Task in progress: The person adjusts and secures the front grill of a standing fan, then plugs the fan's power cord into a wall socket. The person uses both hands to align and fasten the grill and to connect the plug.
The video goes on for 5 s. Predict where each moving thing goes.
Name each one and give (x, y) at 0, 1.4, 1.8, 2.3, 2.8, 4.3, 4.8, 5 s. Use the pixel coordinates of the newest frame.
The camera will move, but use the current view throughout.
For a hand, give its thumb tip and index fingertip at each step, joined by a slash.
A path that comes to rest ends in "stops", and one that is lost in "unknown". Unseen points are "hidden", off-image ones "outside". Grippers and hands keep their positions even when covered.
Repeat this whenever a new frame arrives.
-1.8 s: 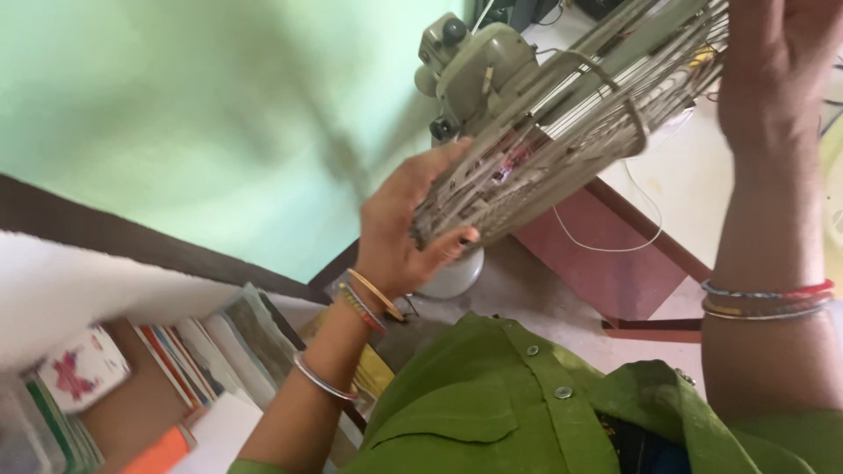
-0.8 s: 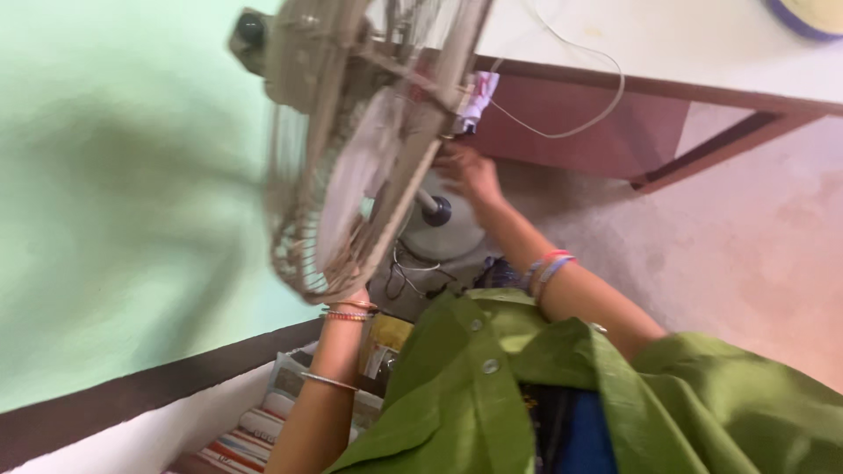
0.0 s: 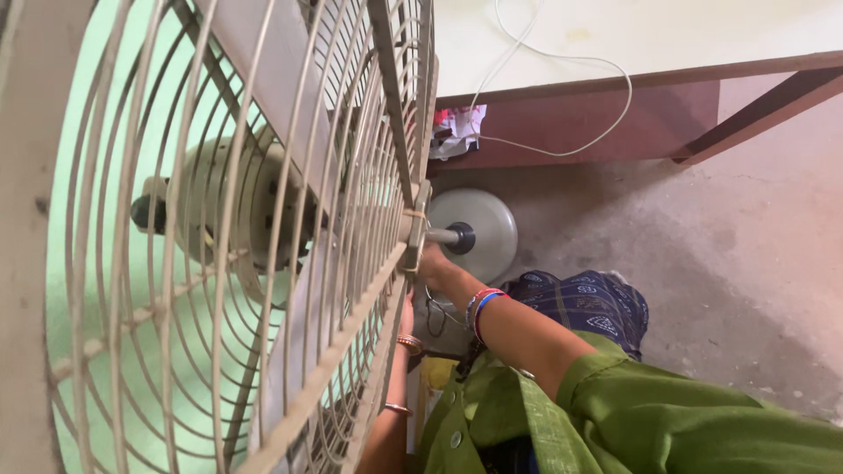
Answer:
grey pedestal fan with wire grill: (277, 211) (268, 236) (261, 248) (262, 232) (270, 227) (275, 240) (292, 220) (292, 224)
left hand: (401, 273)/(397, 261) (425, 350)/(422, 334) (447, 394)/(436, 368) (406, 289)/(394, 294) (412, 277)/(396, 259) (432, 273)/(415, 256) (428, 261)/(414, 243) (440, 255)/(427, 238)
right hand: (397, 249)/(392, 247) (447, 248)/(441, 230) (413, 276)/(403, 239) (410, 273)/(408, 239) (405, 281)/(401, 240) (435, 283)/(417, 262) (436, 258)/(423, 247) (440, 249)/(429, 243)

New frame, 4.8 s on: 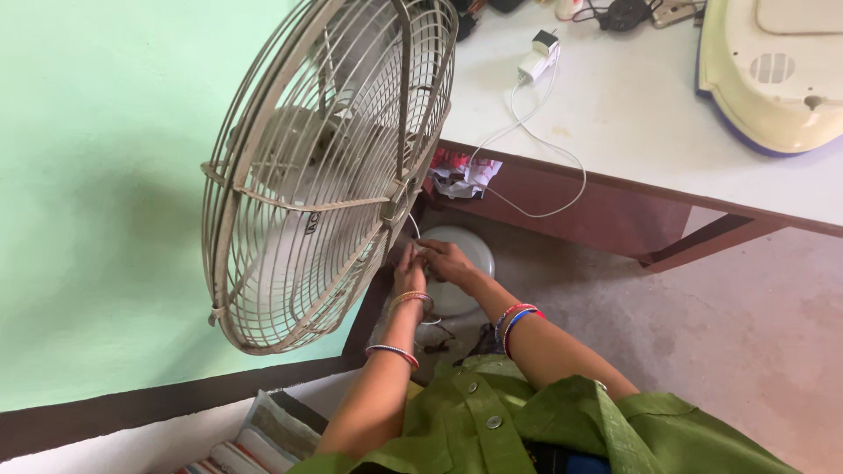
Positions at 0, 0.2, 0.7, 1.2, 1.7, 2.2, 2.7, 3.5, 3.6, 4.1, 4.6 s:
grey pedestal fan with wire grill: (329, 178) (330, 178) (323, 179) (338, 166) (346, 164) (346, 164) (346, 164) (345, 207) (340, 204) (325, 213) (388, 210)
left hand: (419, 256)/(412, 241) (429, 253)/(423, 238) (425, 256)/(420, 245) (441, 235)/(435, 221) (427, 266)/(417, 259) (485, 208)/(484, 183) (548, 144)/(555, 100) (224, 123)/(239, 62) (193, 138)/(206, 77) (225, 169)/(231, 139) (248, 154)/(253, 134)
right hand: (425, 252)/(418, 244) (429, 245)/(423, 241) (446, 238)/(438, 234) (459, 211)/(451, 206) (485, 175)/(475, 176) (510, 126)/(496, 121) (578, 41)/(539, 30) (208, 80)/(173, 39) (182, 109)/(139, 60) (85, 202)/(73, 128) (85, 192)/(122, 153)

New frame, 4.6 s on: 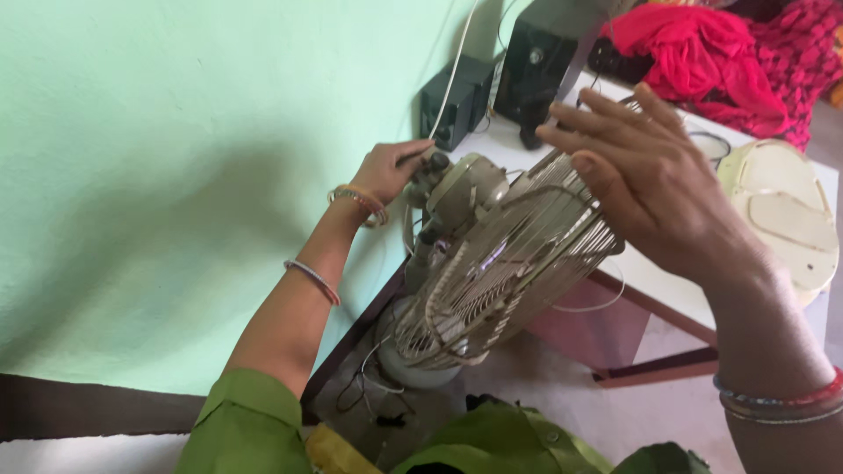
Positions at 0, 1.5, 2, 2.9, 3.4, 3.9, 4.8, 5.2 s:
grey pedestal fan with wire grill: (507, 250) (496, 267) (498, 264) (506, 258) (507, 267) (508, 263) (497, 259) (462, 249)
left hand: (426, 158)/(430, 142) (414, 207)/(421, 181) (418, 207)/(417, 177) (444, 168)/(453, 153) (442, 170)/(453, 153) (445, 172)/(453, 147) (455, 179)/(458, 166) (450, 184)/(450, 168)
right hand: (582, 155)/(549, 132) (574, 144)/(537, 124) (577, 139)/(544, 124) (585, 147)/(549, 127) (540, 138)/(526, 119) (516, 149)/(515, 117) (535, 146)/(545, 124) (526, 170)/(538, 158)

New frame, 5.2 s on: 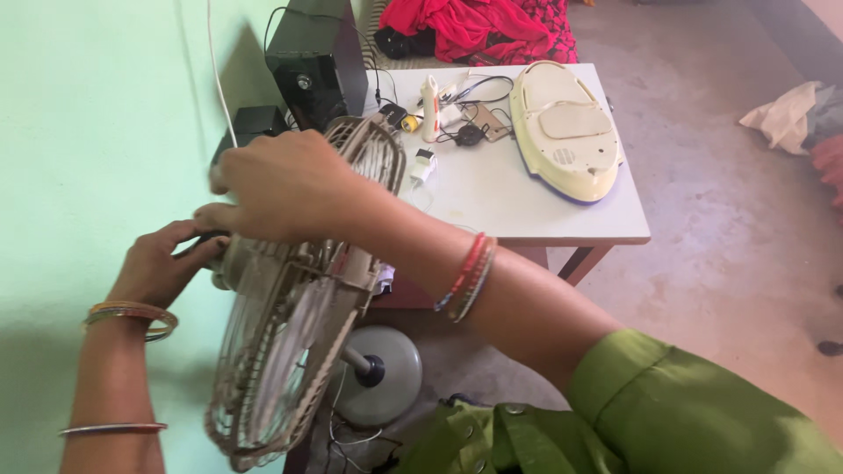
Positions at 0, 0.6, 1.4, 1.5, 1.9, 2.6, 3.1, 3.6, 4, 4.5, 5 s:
grey pedestal fan with wire grill: (303, 290) (311, 277) (316, 291) (314, 297) (323, 312) (321, 299) (341, 294) (338, 287) (345, 286) (344, 288) (344, 279)
left hand: (221, 246)/(219, 230) (225, 244)/(225, 226) (237, 250)/(235, 223) (258, 272)/(258, 220) (252, 284)/(272, 230) (232, 285)/(195, 218) (234, 285)/(233, 259) (240, 295)/(231, 263) (240, 295)/(233, 267) (236, 299)/(227, 265) (243, 301)/(217, 266)
right hand: (200, 222)/(237, 196) (224, 212)/(244, 181) (215, 234)/(239, 207) (223, 236)/(233, 197) (235, 231)/(234, 199) (230, 260)/(227, 215) (225, 251)/(206, 246) (230, 255)/(214, 246) stops

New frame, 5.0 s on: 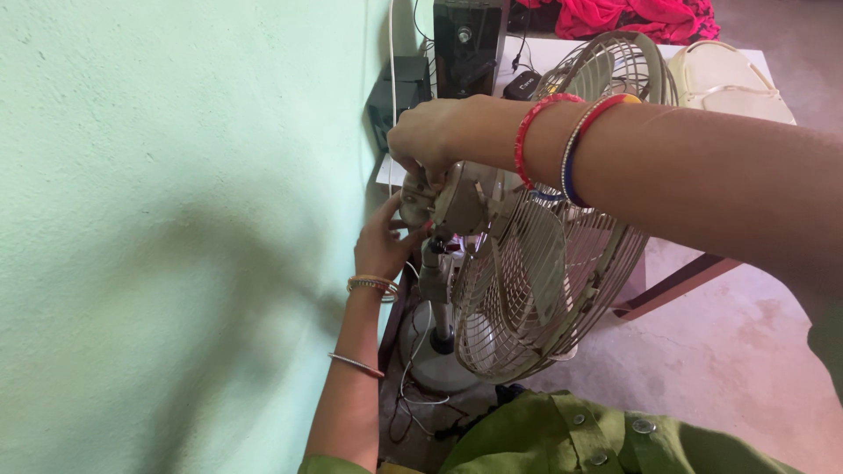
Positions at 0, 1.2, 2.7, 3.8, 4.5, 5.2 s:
grey pedestal fan with wire grill: (540, 224) (542, 231) (537, 235) (553, 230) (612, 216) (614, 198)
left hand: (428, 231)/(406, 194) (443, 253)/(426, 241) (450, 160)/(454, 154) (534, 145)/(540, 131) (673, 164)/(630, 122) (655, 178)/(609, 119)
right hand: (443, 187)/(423, 174) (446, 186)/(419, 159) (559, 94)/(566, 84) (580, 57)/(572, 79) (619, 23)/(594, 75) (606, 32)/(578, 62)

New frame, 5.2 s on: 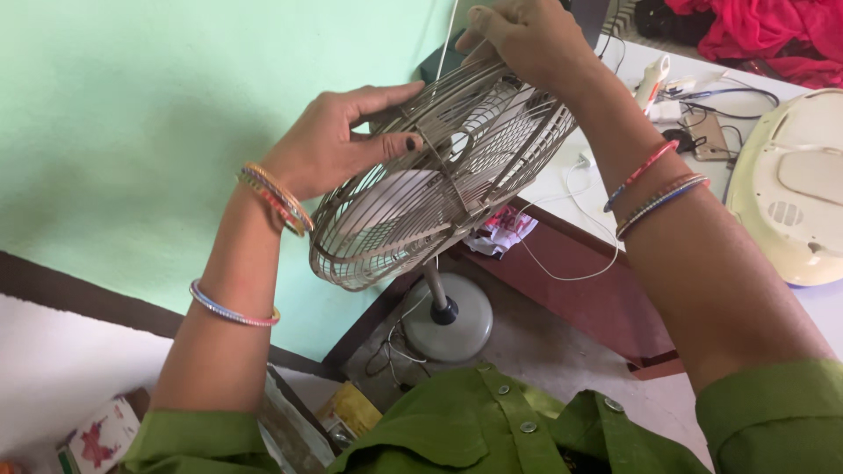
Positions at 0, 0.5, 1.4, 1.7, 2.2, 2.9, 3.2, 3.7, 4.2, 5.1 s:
grey pedestal fan with wire grill: (441, 171) (426, 170) (442, 202) (434, 201) (431, 199) (435, 198) (431, 198) (431, 202) (431, 214) (440, 204)
left hand: (416, 143)/(420, 87) (362, 102)/(375, 97) (366, 129)/(371, 106) (363, 132)/(369, 106) (365, 134)/(371, 109) (364, 132)/(374, 111) (367, 130)/(376, 107) (369, 130)/(380, 106) (375, 132)/(391, 119) (383, 132)/(393, 112)
right hand: (475, 14)/(468, 42) (453, 26)/(456, 49) (372, 117)/(376, 108) (368, 117)/(374, 110) (372, 123)/(376, 111) (379, 119)/(381, 111) (381, 121)/(384, 110) (376, 124)/(373, 109) (375, 127)/(384, 116) (380, 128)/(394, 113)

